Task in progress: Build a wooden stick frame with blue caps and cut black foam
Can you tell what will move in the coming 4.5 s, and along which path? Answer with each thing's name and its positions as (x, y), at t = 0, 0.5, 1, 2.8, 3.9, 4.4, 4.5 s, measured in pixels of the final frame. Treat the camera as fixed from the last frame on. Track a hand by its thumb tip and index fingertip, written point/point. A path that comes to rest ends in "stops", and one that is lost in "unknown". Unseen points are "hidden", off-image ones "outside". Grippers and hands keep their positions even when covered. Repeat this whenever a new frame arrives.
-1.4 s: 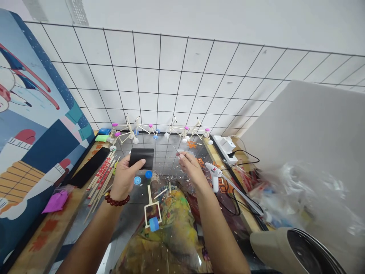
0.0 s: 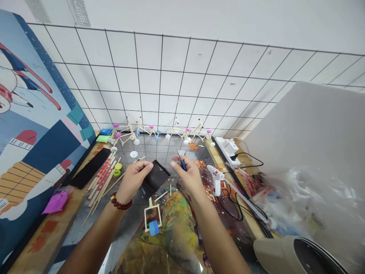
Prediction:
black foam sheet: (155, 177) (157, 172) (162, 163) (149, 181) (152, 183) stops
small blue-handled cutters: (182, 163) (182, 165) (170, 174) (167, 175) (174, 169) stops
left hand: (155, 164)/(155, 168) (149, 160)/(144, 160) (164, 175)/(165, 169) (47, 154)/(15, 151) (159, 169)/(159, 170) stops
right hand: (172, 162)/(172, 159) (168, 164)/(177, 170) (156, 173)/(163, 165) (157, 176)/(160, 176) (165, 170)/(164, 168) (172, 171)/(169, 177) (172, 172)/(169, 177)

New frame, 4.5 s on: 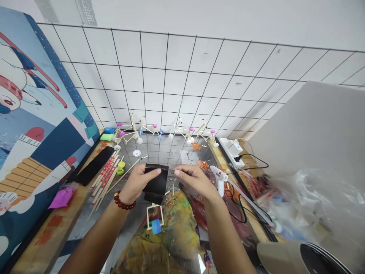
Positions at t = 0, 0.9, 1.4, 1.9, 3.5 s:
black foam sheet: (156, 183) (155, 187) (156, 188) (156, 188) (142, 200)
small blue-handled cutters: (176, 170) (177, 172) (176, 173) (175, 173) (165, 183)
left hand: (162, 170)/(163, 170) (164, 171)/(167, 168) (165, 173)/(168, 169) (165, 173)/(168, 170) (146, 176)/(149, 166)
right hand: (175, 172)/(172, 177) (174, 173)/(172, 176) (173, 174)/(172, 177) (172, 174)/(171, 177) (166, 192)/(165, 184)

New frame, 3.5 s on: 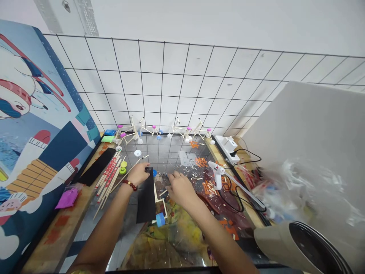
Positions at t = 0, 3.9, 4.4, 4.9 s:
black foam sheet: (146, 196) (147, 186) stops
small blue-handled cutters: (167, 177) (167, 174) (169, 174) (174, 164)
red and yellow scissors: hidden (214, 251) (142, 190) (153, 183)
pink band: hidden (206, 255) (171, 221) (144, 195)
left hand: (148, 174)/(150, 165) (185, 197)/(188, 186) (142, 184)/(142, 188) (147, 179)/(152, 183)
right hand: (168, 187)/(167, 180) (221, 209)/(215, 207) (169, 175)/(171, 173) (161, 185)/(159, 187)

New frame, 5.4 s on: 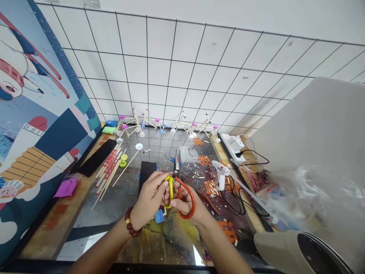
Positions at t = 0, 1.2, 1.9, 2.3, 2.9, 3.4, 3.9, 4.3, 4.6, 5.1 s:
black foam sheet: (146, 177) (146, 177) (167, 170) (174, 161) (171, 164) stops
red and yellow scissors: (178, 186) (195, 190) (192, 183) (191, 185) (187, 187) stops
left hand: (168, 181)/(172, 175) (135, 168)/(132, 171) (165, 152)/(162, 152) (169, 152)/(167, 153) (169, 157)/(168, 157) stops
right hand: (171, 204)/(167, 195) (209, 188)/(186, 195) (185, 183)/(187, 183) (188, 190)/(187, 191) (186, 193)/(184, 199) (186, 193)/(185, 198) (186, 192)/(184, 197) (185, 192)/(184, 198) (186, 192)/(186, 198) (185, 192)/(187, 199)

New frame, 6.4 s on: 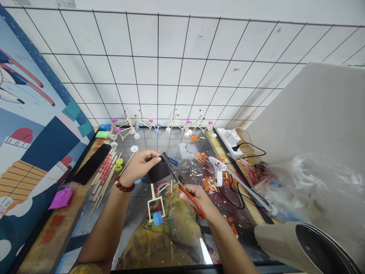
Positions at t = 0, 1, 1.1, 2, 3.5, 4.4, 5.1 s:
black foam sheet: (159, 169) (154, 163) (153, 163) (172, 185) (161, 174) (156, 166) (164, 172)
red and yellow scissors: (182, 187) (173, 198) (174, 198) (181, 206) (177, 196) (196, 192) (193, 194)
left hand: (161, 158)/(161, 160) (153, 154)/(153, 154) (153, 154)/(153, 154) (178, 175)/(177, 177) (169, 171)/(168, 174) (160, 164)/(161, 166) (169, 171)/(166, 177)
right hand: (178, 194)/(186, 201) (178, 202)/(176, 198) (178, 202)/(177, 197) (185, 185)/(183, 186) (179, 206)/(178, 204) (191, 198)/(196, 203) (191, 203)/(192, 195)

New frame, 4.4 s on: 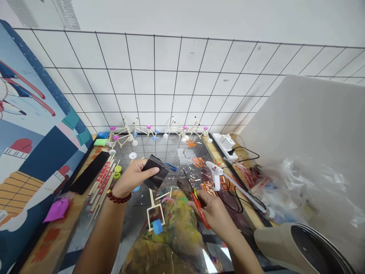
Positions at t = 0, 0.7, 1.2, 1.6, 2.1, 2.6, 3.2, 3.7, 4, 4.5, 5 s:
black foam sheet: (155, 173) (163, 178) (167, 182) (168, 182) (168, 184) (169, 184) (169, 184) (168, 185) (161, 180) (159, 180) (167, 191)
red and yellow scissors: (195, 198) (193, 199) (190, 197) (189, 195) (189, 197) (189, 197) (188, 197) (188, 197) (191, 198) (178, 219) (181, 222)
left hand: (159, 170)/(160, 173) (168, 177)/(166, 184) (173, 181)/(171, 186) (174, 181)/(172, 187) (174, 182)/(174, 187) (174, 183)/(175, 188) (173, 183)/(174, 188) (173, 184)/(175, 187) (168, 177)/(167, 181) (166, 174)/(165, 178) (174, 185)/(171, 190)
right hand: (190, 204)/(196, 209) (191, 209)/(191, 201) (186, 207)/(190, 201) (185, 206)/(192, 205) (185, 205)/(189, 208) (186, 205)/(188, 209) (184, 207)/(192, 209) (184, 207)/(193, 210) (188, 208)/(191, 208) (183, 230)/(182, 220) (184, 185)/(180, 184)

